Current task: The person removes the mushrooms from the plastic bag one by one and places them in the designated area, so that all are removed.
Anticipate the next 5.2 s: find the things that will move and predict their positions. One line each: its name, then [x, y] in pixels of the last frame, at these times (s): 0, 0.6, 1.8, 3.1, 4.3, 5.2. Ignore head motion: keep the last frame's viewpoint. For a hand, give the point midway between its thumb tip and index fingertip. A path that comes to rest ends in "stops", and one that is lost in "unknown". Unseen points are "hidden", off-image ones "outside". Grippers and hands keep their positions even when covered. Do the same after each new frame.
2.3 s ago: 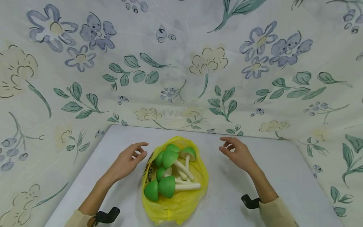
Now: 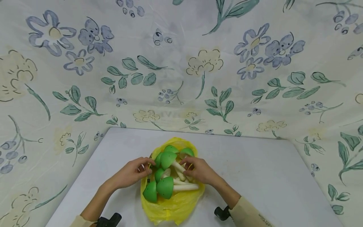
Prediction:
green-capped toy mushroom: [175, 165] [175, 164] [191, 145] [206, 153] stops
right hand: [173, 168] [173, 168] [185, 153] [198, 158] stops

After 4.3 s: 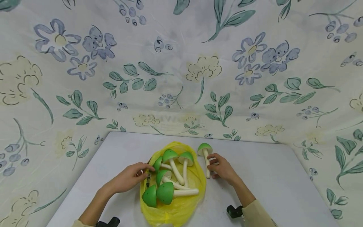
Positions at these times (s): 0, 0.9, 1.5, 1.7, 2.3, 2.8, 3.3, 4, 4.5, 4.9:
green-capped toy mushroom: [175, 193] [175, 193] [175, 193] [175, 193] [175, 193] [175, 193] [176, 200] [175, 197] [176, 190] [177, 182]
right hand: [197, 161] [197, 160] [195, 159] [189, 162] [177, 184] [176, 192] [176, 197] [176, 195] [175, 192] [176, 186]

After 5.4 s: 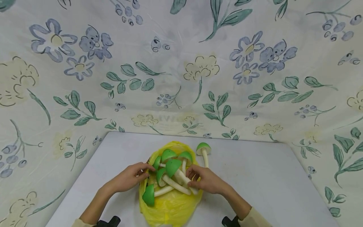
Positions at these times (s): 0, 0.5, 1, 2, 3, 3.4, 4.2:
green-capped toy mushroom: [179, 173] [184, 167] [190, 157] [201, 152] [220, 151] [223, 154] [219, 156]
right hand: [178, 179] [180, 175] [184, 166] [192, 160] [211, 157] [213, 160] [212, 162]

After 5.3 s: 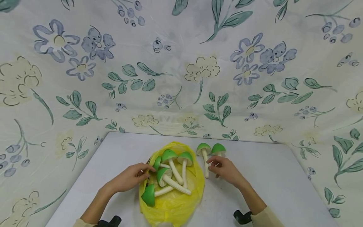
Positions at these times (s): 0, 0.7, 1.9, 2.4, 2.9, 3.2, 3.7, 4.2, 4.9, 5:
green-capped toy mushroom: [170, 181] [170, 181] [172, 182] [171, 182] [170, 182] [170, 179] [173, 174] [178, 170] [187, 164] [188, 164]
right hand: [198, 164] [171, 181] [170, 185] [170, 185] [171, 183] [170, 182] [172, 181] [176, 178] [182, 170] [183, 170]

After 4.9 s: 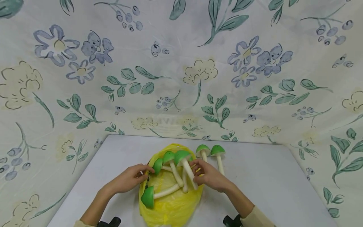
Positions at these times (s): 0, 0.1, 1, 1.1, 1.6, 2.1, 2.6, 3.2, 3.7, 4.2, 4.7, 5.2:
green-capped toy mushroom: [186, 166] [187, 166] [198, 157] [200, 155] [211, 149] [221, 149] [230, 152] [234, 156] stops
right hand: [182, 172] [182, 171] [191, 162] [193, 160] [204, 154] [213, 154] [222, 156] [226, 160] [226, 162] [226, 162] [227, 161] [225, 156]

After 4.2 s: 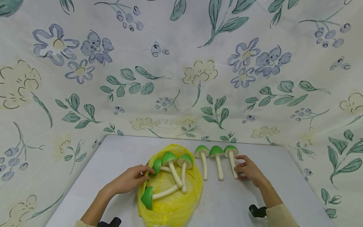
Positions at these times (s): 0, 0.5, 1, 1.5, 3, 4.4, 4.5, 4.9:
right hand: [225, 162] [226, 161] [224, 157] [211, 156] [166, 171] stops

